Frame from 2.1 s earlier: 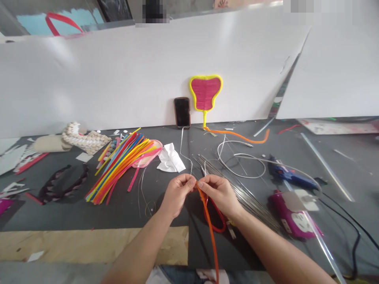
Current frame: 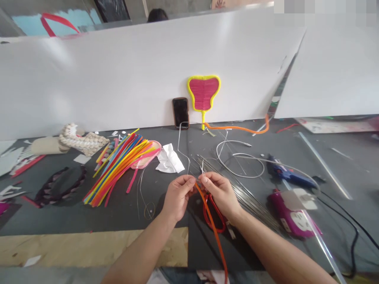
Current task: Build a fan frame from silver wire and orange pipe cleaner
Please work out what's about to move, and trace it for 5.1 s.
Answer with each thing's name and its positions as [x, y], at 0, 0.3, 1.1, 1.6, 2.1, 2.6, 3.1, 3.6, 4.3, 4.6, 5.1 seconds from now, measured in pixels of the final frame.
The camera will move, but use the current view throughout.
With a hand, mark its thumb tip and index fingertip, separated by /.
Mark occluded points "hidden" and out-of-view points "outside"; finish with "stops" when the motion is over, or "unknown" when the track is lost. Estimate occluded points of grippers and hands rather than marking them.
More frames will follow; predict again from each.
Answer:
bent silver wire fan frame with orange tail: [197, 150] [203, 152] [209, 157] [213, 158] [211, 158] [213, 158] [225, 172] [221, 170] [207, 155] [204, 153] [204, 156]
long orange pipe cleaner: [216, 231] [207, 232] [206, 233] [224, 235] [214, 236] [217, 238] [218, 242] [217, 240] [205, 233] [204, 232] [208, 233]
left hand: [196, 179]/[196, 183] [197, 178]/[200, 184] [200, 180]/[200, 188] [203, 184]/[203, 189] [203, 185]/[203, 190] [204, 188]/[204, 192] [215, 199]/[213, 204] [209, 192]/[208, 196] [198, 181]/[198, 188] stops
right hand: [202, 179]/[199, 180] [202, 179]/[203, 181] [209, 172]/[208, 166] [215, 167]/[214, 168] [215, 166]/[212, 167] [216, 166]/[212, 163] [215, 169]/[216, 175] [216, 167]/[212, 169] [203, 182]/[202, 183] [203, 179]/[203, 183] [204, 174]/[203, 184]

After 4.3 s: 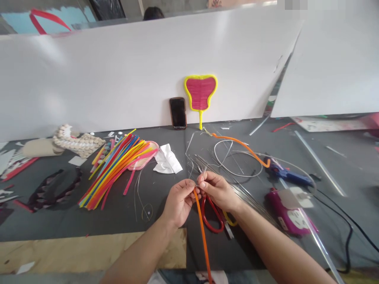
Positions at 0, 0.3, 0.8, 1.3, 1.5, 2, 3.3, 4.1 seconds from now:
left hand: [195, 182]/[196, 189] [196, 183]/[196, 191] [196, 182]/[197, 189] [194, 180]/[193, 188] [194, 180]/[194, 188] [193, 180]/[193, 186] [201, 186]/[199, 195] [203, 187]/[202, 195]
right hand: [200, 182]/[200, 184] [201, 180]/[201, 183] [202, 175]/[201, 185] [200, 181]/[200, 184] [199, 182]/[200, 185] [197, 185]/[197, 183] [211, 169]/[208, 167] [211, 167]/[211, 170]

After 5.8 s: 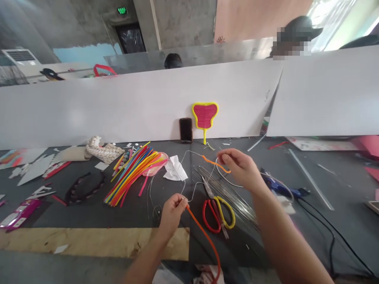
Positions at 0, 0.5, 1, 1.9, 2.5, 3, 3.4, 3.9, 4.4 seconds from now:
bent silver wire fan frame with orange tail: [196, 171] [197, 182] [199, 182] [197, 136] [203, 118] stops
long orange pipe cleaner: [212, 245] [216, 262] [218, 260] [221, 191] [218, 158] stops
left hand: [187, 198]/[187, 206] [187, 214]/[187, 222] [190, 212]/[189, 220] [203, 153]/[201, 154] [208, 130]/[206, 133] stops
right hand: [222, 157]/[217, 157] [203, 166]/[203, 170] [198, 163]/[195, 163] [216, 166]/[213, 163] [217, 176]/[212, 174] [214, 178]/[209, 176] stops

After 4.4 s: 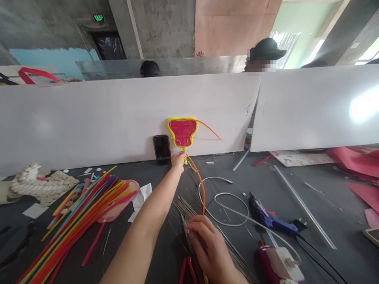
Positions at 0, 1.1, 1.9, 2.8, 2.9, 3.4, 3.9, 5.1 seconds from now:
bent silver wire fan frame with orange tail: [182, 134] [169, 151] [145, 193] [161, 194] [165, 194] [166, 195] [165, 195] [173, 202]
long orange pipe cleaner: [203, 186] [200, 213] outside outside [181, 283] outside [203, 229] [221, 188]
left hand: [189, 149]/[186, 152] [174, 181]/[172, 182] [148, 241]/[152, 238] [155, 232]/[162, 233] [157, 234]/[162, 238] [156, 235]/[159, 244] [153, 232]/[156, 239] [151, 241]/[152, 248]
right hand: [195, 233]/[186, 231] [197, 234]/[190, 233] [158, 239]/[154, 230] [163, 240]/[164, 238] [164, 238]/[165, 238] [166, 233]/[165, 221] [173, 252]/[170, 212] [173, 225]/[170, 220]

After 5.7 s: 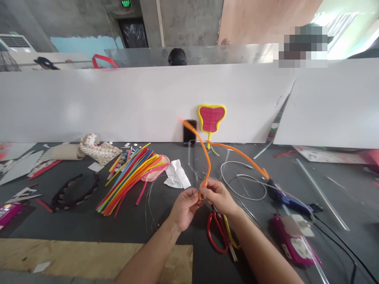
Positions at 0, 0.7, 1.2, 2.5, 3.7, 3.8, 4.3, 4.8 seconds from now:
bent silver wire fan frame with orange tail: [206, 166] [193, 157] [200, 158] [193, 159] [200, 156] [200, 156] [202, 156] [196, 162]
long orange pipe cleaner: [207, 155] [224, 176] [224, 180] [224, 192] [226, 193] stops
left hand: [199, 193]/[199, 199] [187, 184]/[186, 190] [190, 185]/[191, 191] [197, 189]/[198, 188] [196, 190]/[196, 192] [196, 189]/[196, 191] [198, 188]/[198, 190] [196, 187]/[197, 188]
right hand: [200, 188]/[201, 193] [194, 187]/[197, 198] [197, 193]/[192, 183] [198, 188]/[200, 193] [200, 188]/[202, 190] [200, 188]/[202, 190] [201, 186]/[201, 189] [199, 189]/[199, 193]

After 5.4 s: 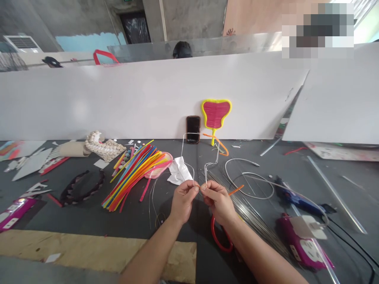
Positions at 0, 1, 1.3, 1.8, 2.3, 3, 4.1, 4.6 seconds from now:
bent silver wire fan frame with orange tail: [199, 155] [198, 158] [195, 159] [193, 161] [191, 159] [191, 158] [207, 164] [207, 164]
long orange pipe cleaner: [230, 193] [233, 195] [232, 195] [233, 193] [232, 193] [233, 195] [221, 217] [221, 217]
left hand: [198, 187]/[198, 188] [198, 185]/[198, 188] [198, 187]/[198, 188] [197, 183]/[199, 186] [198, 185]/[198, 191] [198, 185]/[197, 191] [205, 189]/[202, 195] [204, 189]/[202, 195]
right hand: [201, 187]/[206, 192] [201, 187]/[203, 191] [200, 188]/[203, 193] [201, 188]/[201, 192] [200, 187]/[200, 189] [204, 183]/[202, 187] [214, 175]/[213, 176] [217, 174]/[214, 170]

